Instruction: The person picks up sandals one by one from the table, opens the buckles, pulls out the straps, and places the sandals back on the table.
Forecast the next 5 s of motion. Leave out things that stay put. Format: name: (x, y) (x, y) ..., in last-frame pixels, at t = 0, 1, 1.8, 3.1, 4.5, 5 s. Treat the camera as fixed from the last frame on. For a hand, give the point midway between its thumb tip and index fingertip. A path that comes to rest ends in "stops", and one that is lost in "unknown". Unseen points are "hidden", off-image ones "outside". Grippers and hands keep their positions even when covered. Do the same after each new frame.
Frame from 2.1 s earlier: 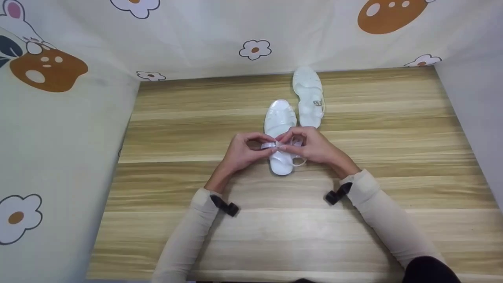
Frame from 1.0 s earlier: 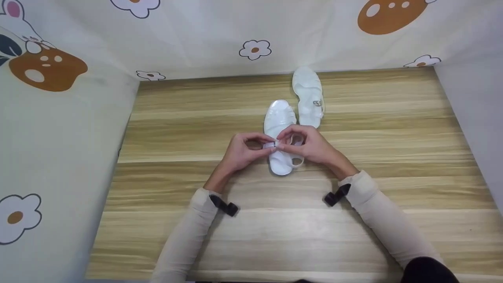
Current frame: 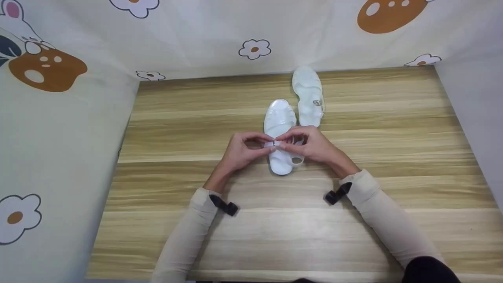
left hand: (270, 147) (271, 147) (270, 148) (270, 147) (261, 140) (263, 145)
right hand: (276, 146) (278, 147) (279, 146) (280, 141) (292, 131) (288, 139)

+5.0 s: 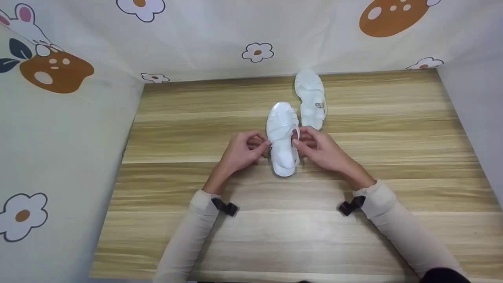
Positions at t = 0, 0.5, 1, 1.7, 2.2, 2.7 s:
white buckled sandal: (282, 138) (282, 138) (278, 124) (275, 106) stops
left hand: (266, 147) (268, 148) (266, 135) (264, 116) stops
right hand: (290, 141) (287, 144) (280, 135) (274, 114) (275, 105) (278, 108)

